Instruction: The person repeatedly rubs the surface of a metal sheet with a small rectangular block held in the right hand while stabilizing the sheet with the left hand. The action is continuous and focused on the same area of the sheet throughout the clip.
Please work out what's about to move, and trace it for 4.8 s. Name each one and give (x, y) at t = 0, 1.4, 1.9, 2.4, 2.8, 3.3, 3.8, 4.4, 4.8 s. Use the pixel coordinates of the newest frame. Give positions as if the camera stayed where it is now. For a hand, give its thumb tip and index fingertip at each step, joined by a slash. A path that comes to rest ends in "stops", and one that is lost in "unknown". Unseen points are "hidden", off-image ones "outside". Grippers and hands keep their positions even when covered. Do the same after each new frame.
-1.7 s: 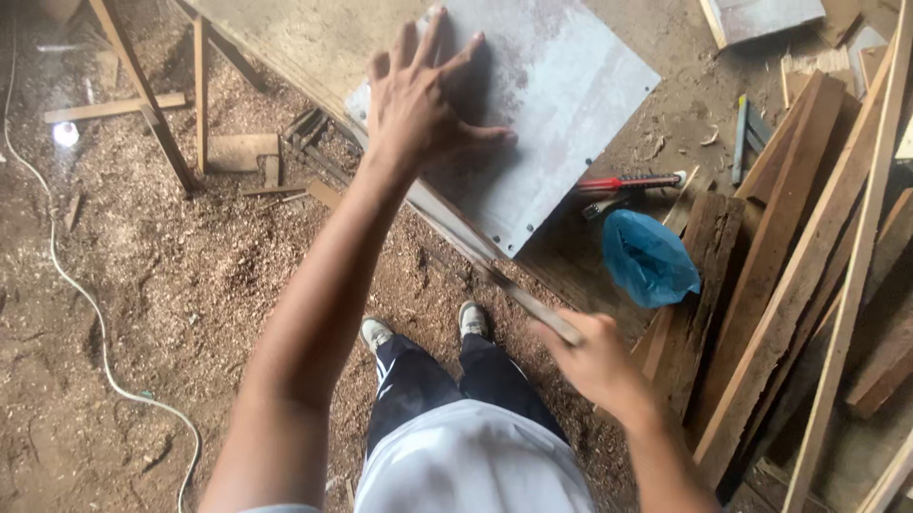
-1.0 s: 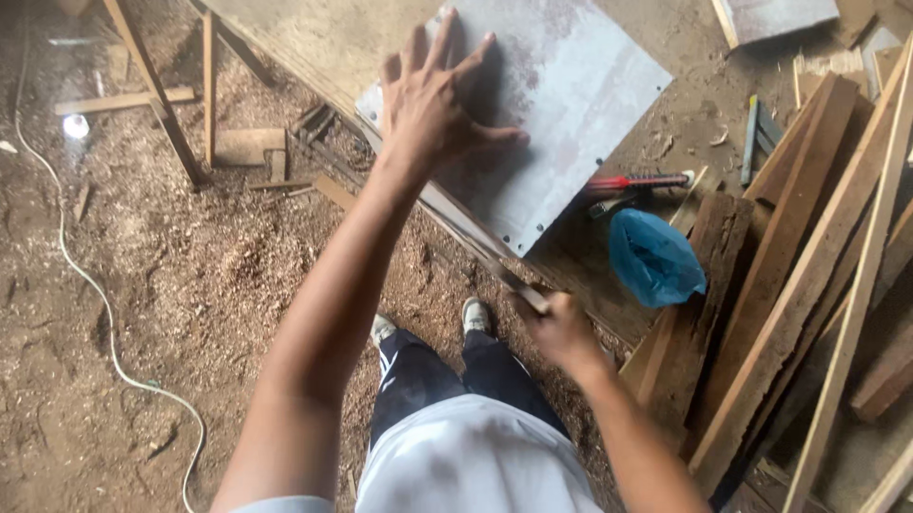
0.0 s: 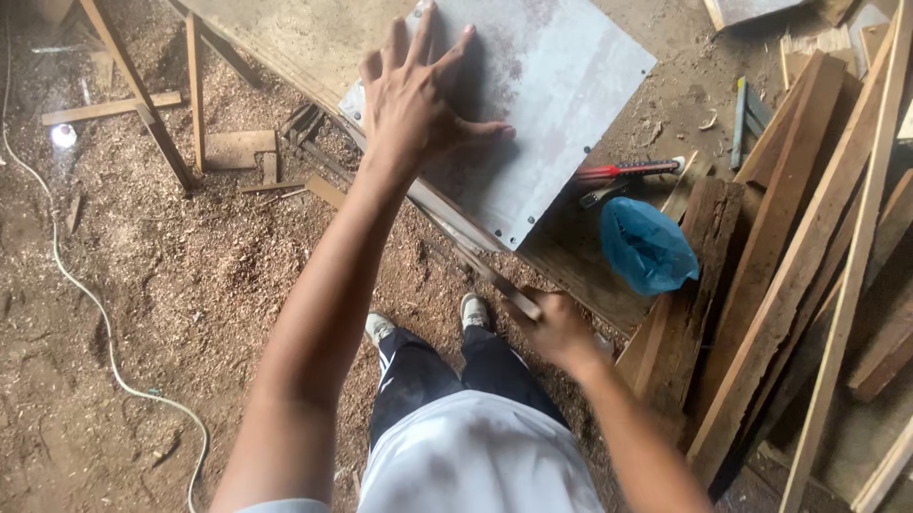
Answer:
hand saw with wooden handle: (485, 271) (520, 289) (527, 275) (510, 277) (503, 266) (502, 265) (518, 276) (538, 281) (516, 273)
left hand: (505, 149)/(470, 32) (514, 150)/(478, 34) (518, 155)/(479, 35) (520, 153)/(482, 34) (518, 137)/(477, 27) (518, 129)/(475, 25) (508, 127)/(469, 24) (506, 133)/(464, 27) (496, 132)/(458, 20)
right hand: (517, 306)/(517, 306) (537, 323)/(551, 334) (539, 305)/(547, 311) (541, 307)/(542, 298) (523, 295)/(524, 287) (513, 294)/(515, 272) (540, 309)/(554, 318) (562, 316)/(576, 330) (548, 312)/(557, 325)

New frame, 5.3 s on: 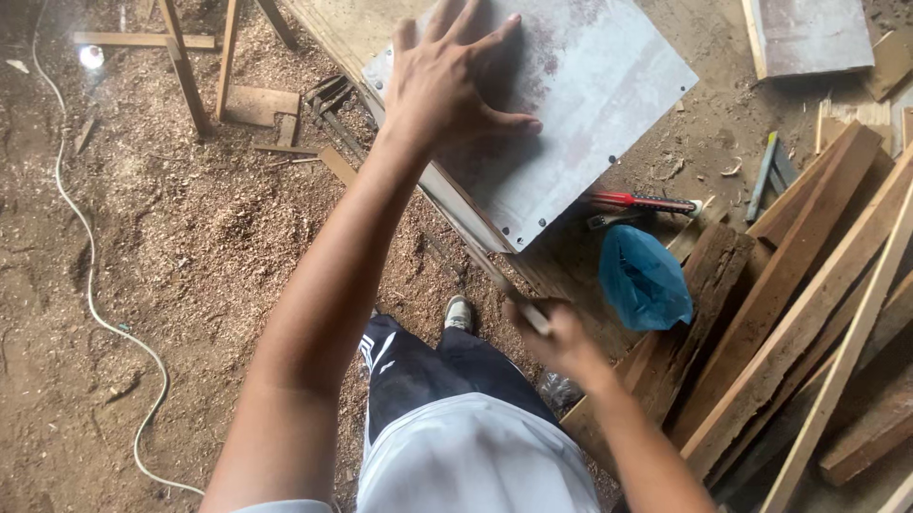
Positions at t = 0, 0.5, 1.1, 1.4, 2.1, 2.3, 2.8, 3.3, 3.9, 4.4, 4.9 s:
hand saw with wooden handle: (494, 275) (513, 289) (508, 292) (495, 280) (526, 301) (478, 265) (507, 277) (524, 297) (509, 285) (528, 292) (528, 296)
right hand: (515, 314)/(526, 335) (526, 333)/(539, 349) (522, 324)/(529, 344) (511, 312)/(521, 326) (536, 334)/(543, 349) (490, 297)/(504, 316) (517, 309)/(524, 323) (535, 328)/(540, 344) (518, 311)/(528, 329) (541, 328)/(544, 342) (542, 333)/(552, 353)

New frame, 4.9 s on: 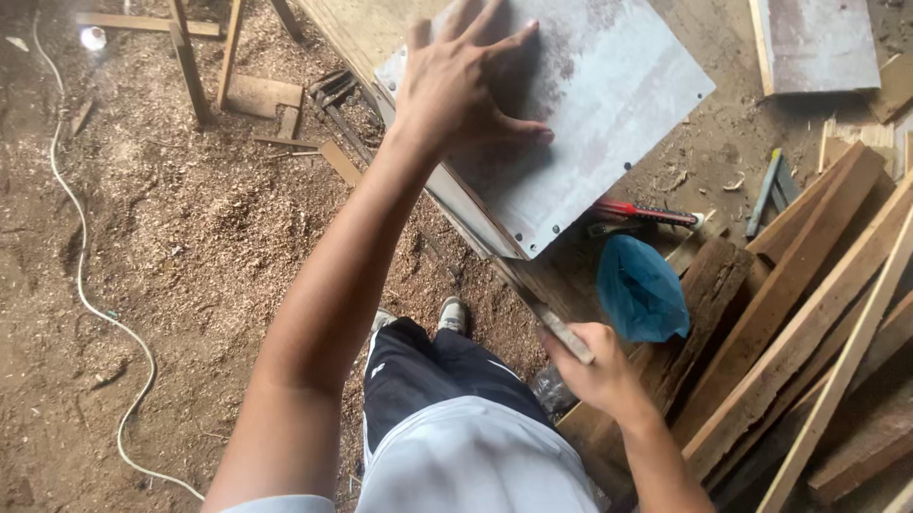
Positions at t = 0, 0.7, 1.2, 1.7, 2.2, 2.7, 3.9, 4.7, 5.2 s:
hand saw with wooden handle: (528, 296) (527, 293) (534, 302) (542, 306) (537, 298) (532, 292) (549, 290) (551, 298) (556, 294)
left hand: (549, 145)/(535, 19) (543, 145)/(532, 14) (540, 139)/(524, 11) (540, 145)/(526, 15) (541, 143)/(532, 17) (542, 144)/(530, 17) (551, 140)/(535, 5) (533, 145)/(507, 16) (532, 151)/(517, 23)
right hand: (540, 334)/(548, 354) (543, 331)/(550, 349) (541, 332)/(549, 344) (547, 336)/(552, 343) (547, 330)/(550, 338) (545, 330)/(543, 332) (560, 324)/(560, 333) (567, 334)/(574, 341) (572, 334)/(580, 333)

